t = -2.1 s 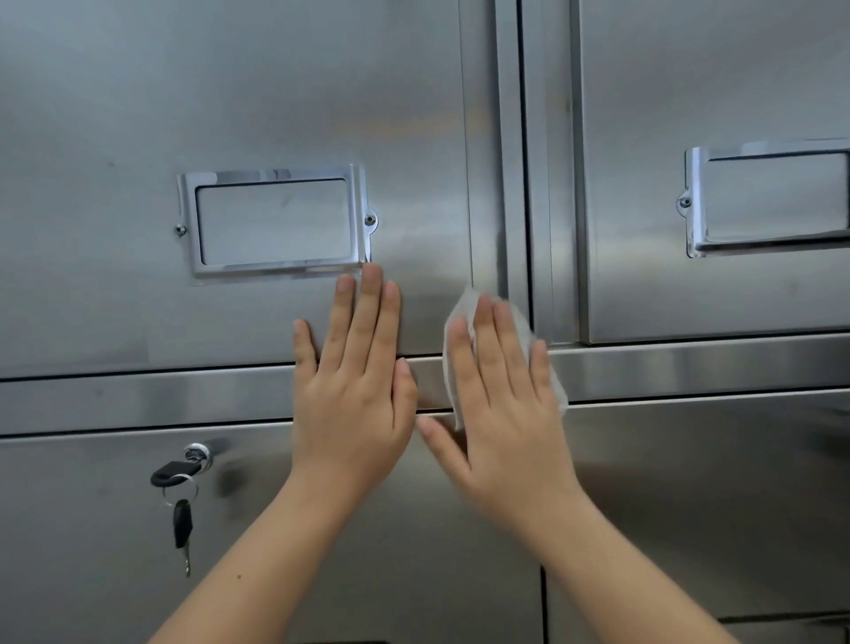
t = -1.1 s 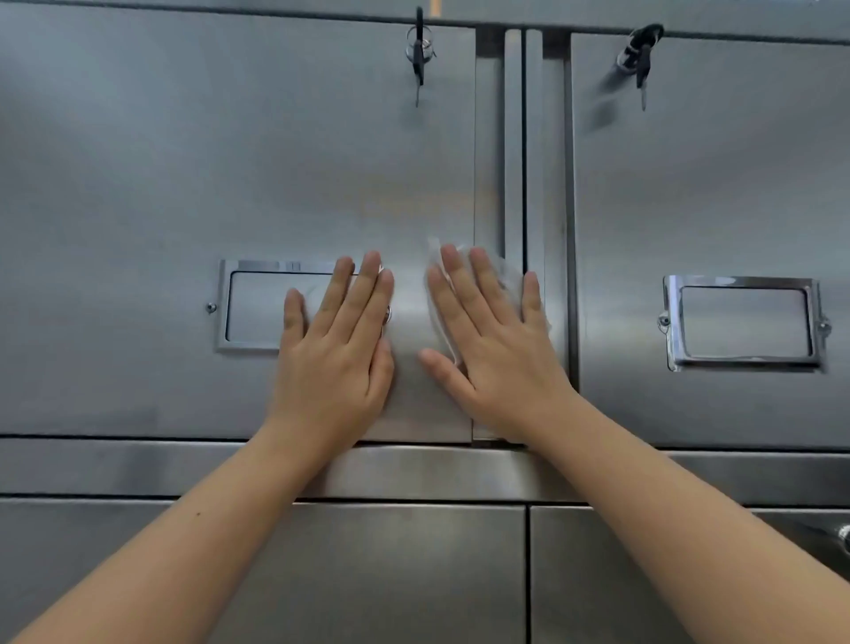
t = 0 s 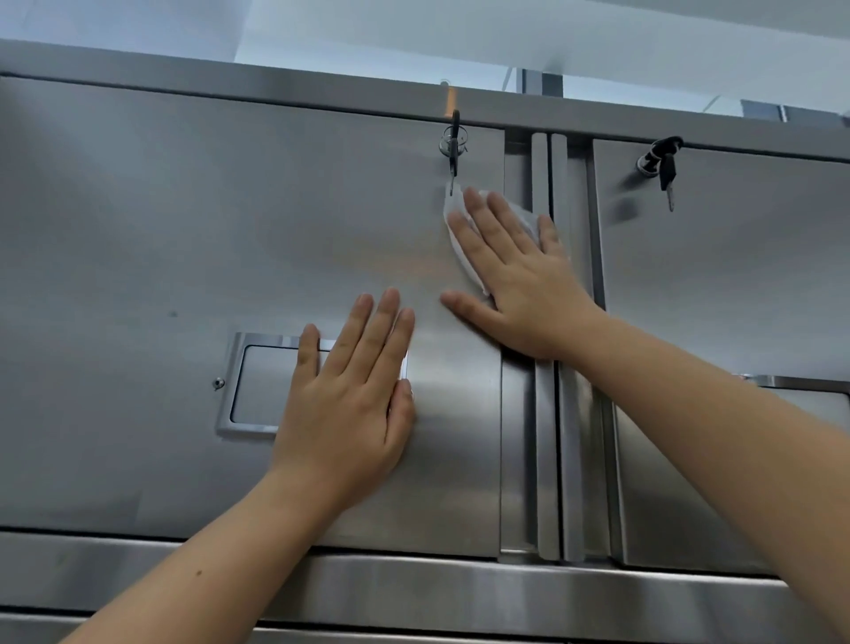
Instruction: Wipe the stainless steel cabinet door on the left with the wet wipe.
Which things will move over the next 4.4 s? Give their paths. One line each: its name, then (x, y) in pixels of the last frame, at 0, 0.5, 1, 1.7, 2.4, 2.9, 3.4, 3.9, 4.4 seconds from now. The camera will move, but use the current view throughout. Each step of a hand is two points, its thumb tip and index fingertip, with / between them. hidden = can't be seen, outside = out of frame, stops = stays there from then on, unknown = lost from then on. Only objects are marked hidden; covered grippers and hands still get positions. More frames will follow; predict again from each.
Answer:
white wet wipe: (491, 239) (496, 165) (528, 165) (537, 166) (536, 226) (544, 344) (546, 474) (562, 562) (561, 562)
left hand: (402, 375)/(400, 311) (400, 374)/(402, 310) (401, 376)/(403, 311) (395, 382)/(398, 317) (394, 390)/(390, 320) (419, 429)/(396, 347) (460, 524)/(437, 440) (454, 557)/(440, 471) (454, 558)/(442, 470)
right hand: (440, 289)/(453, 200) (446, 202)/(470, 128) (463, 198)/(512, 130) (472, 205)/(520, 138) (476, 263)/(514, 188) (472, 389)/(529, 299) (476, 522)/(526, 423) (491, 624)/(530, 511) (498, 620)/(530, 507)

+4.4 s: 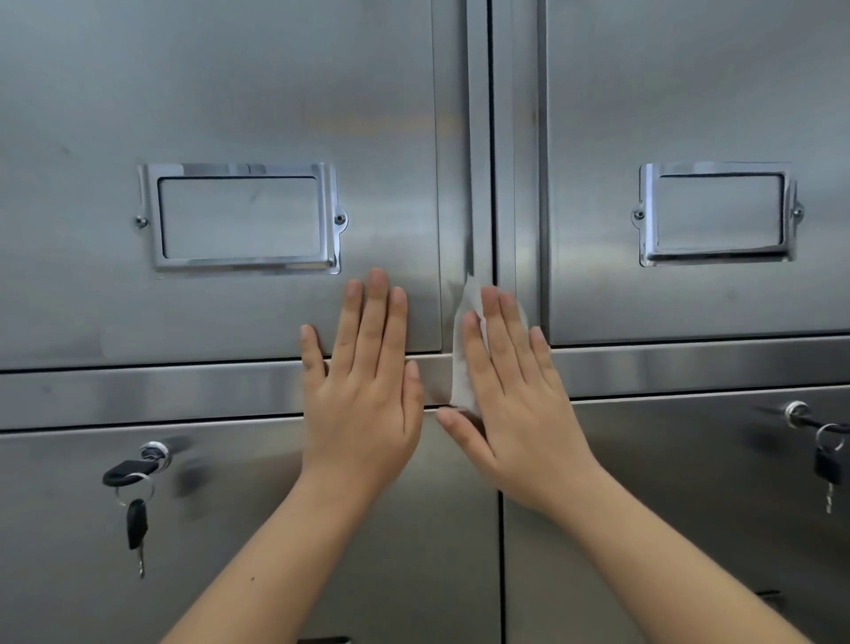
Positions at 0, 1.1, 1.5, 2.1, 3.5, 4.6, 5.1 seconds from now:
white wet wipe: (493, 345) (538, 542) outside outside outside outside outside
left hand: (402, 355)/(385, 285) (456, 568)/(447, 490) outside/(471, 588) outside outside outside outside
right hand: (439, 391)/(469, 308) (502, 585)/(514, 497) outside/(520, 620) outside outside outside outside

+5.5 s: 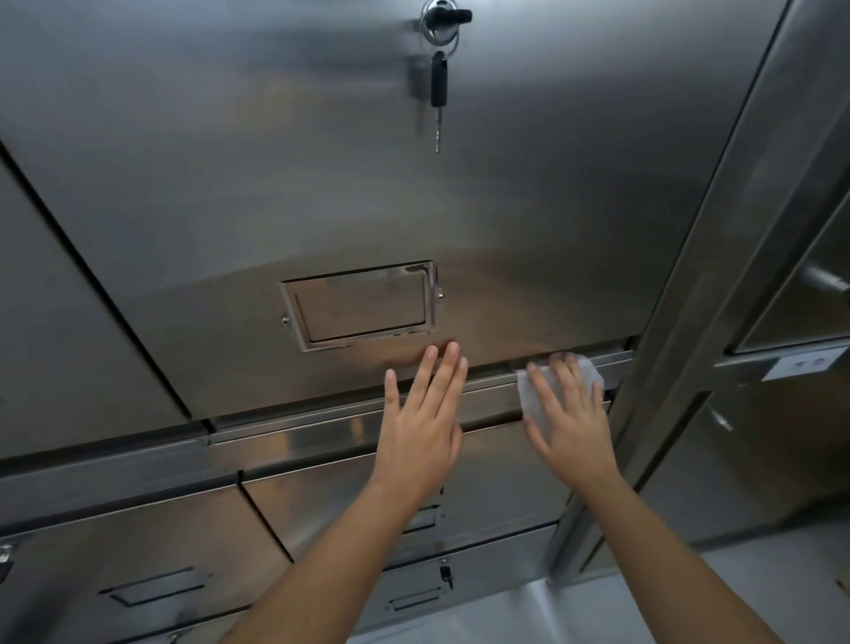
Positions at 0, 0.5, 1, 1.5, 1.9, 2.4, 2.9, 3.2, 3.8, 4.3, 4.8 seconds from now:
white wet wipe: (558, 392) (610, 378) (601, 384) (582, 388) (528, 393) (514, 400) (477, 404) (406, 417) (433, 415) (371, 399) (307, 408)
left hand: (450, 411)/(453, 356) (449, 408)/(456, 355) (448, 408)/(457, 355) (444, 407)/(454, 354) (444, 407)/(456, 355) (391, 423)/(385, 368) (323, 446)/(315, 389) (323, 448)/(318, 390) (327, 446)/(319, 390) (303, 449)/(287, 391) (220, 458)/(196, 407)
right hand: (526, 412)/(531, 364) (576, 403)/(583, 358) (551, 398)/(576, 361) (552, 411)/(566, 360) (475, 412)/(495, 369) (455, 419)/(479, 371) (430, 426)/(445, 379) (361, 448)/(375, 393) (393, 442)/(402, 390) (338, 429)/(336, 378) (283, 444)/(257, 402)

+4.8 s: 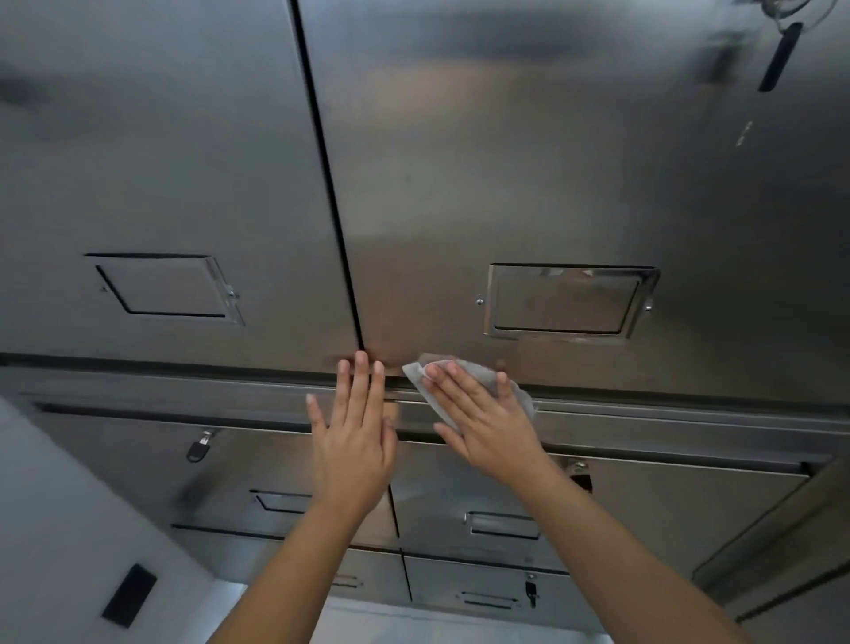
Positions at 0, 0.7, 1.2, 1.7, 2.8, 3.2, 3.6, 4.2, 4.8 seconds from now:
white wet wipe: (467, 389) (432, 386) (511, 382) (656, 403) (832, 403) (843, 414) (773, 393) (533, 392) (414, 384)
left hand: (384, 414)/(372, 362) (363, 410)/(350, 357) (438, 396)/(434, 335) (542, 405)/(552, 341) (593, 412)/(599, 344) (596, 410)/(600, 343) (602, 403)/(595, 343) (446, 415)/(433, 358) (321, 418)/(304, 366)
right hand: (435, 416)/(428, 372) (408, 407)/(388, 374) (478, 400)/(468, 366) (603, 409)/(635, 372) (795, 378)/outside (820, 378)/outside (715, 368)/(795, 370) (481, 390)/(536, 353) (374, 400)/(385, 350)

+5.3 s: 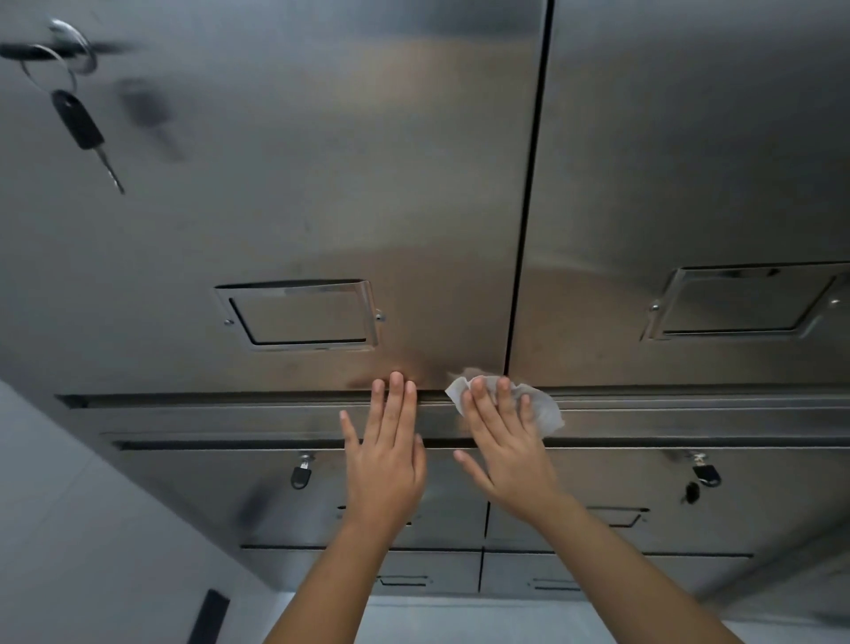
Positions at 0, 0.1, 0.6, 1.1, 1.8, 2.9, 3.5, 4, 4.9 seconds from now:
white wet wipe: (505, 405) (503, 407) (473, 420) (426, 421) (405, 419) (295, 419) (195, 418) (122, 418) (206, 414)
left hand: (413, 433)/(402, 375) (414, 433)/(403, 375) (400, 438)/(398, 379) (336, 435)/(326, 378) (313, 442)/(301, 388) (181, 434)/(167, 383) (69, 430)/(59, 386) (46, 437)/(20, 390) (107, 452)/(88, 401)
right hand: (456, 437)/(472, 379) (455, 442)/(468, 384) (421, 457)/(432, 400) (376, 459)/(388, 404) (372, 443)/(377, 395) (249, 454)/(269, 401) (163, 471)/(166, 408) (72, 452)/(91, 407) (194, 450)/(177, 404)

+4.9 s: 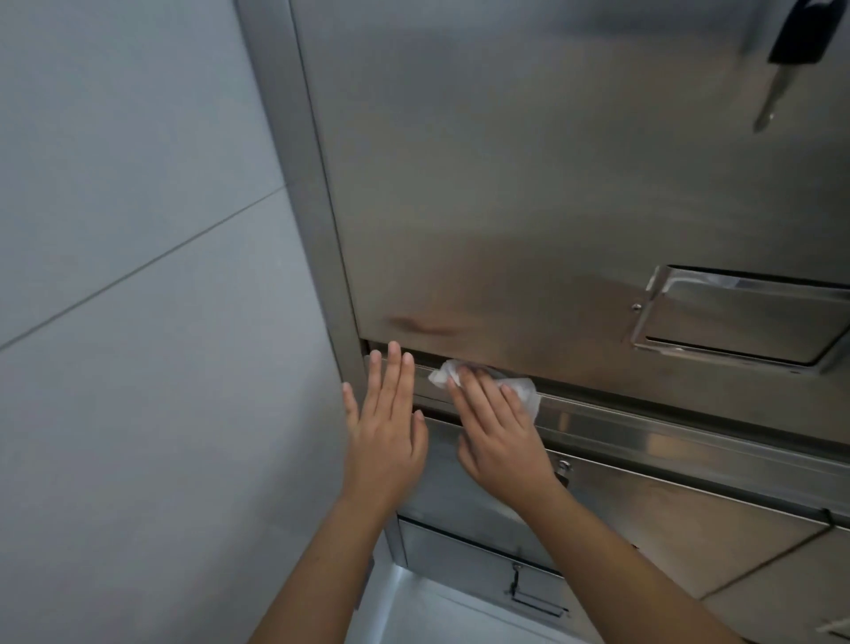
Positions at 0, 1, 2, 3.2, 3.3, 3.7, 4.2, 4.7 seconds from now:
white wet wipe: (486, 392) (767, 463) outside outside outside (745, 406) (628, 398) (495, 363)
left hand: (413, 409)/(401, 353) (645, 473)/(652, 400) (742, 488)/(793, 404) (694, 448)/(701, 373) (673, 442)/(677, 368) (586, 418)/(585, 348) (501, 403)/(506, 336) (411, 379)/(412, 319)
right hand: (469, 426)/(460, 374) (728, 488)/(717, 427) outside (811, 468)/(810, 415) (799, 465)/(814, 410) (689, 450)/(706, 383) (586, 435)/(591, 379) (468, 405)/(460, 349)

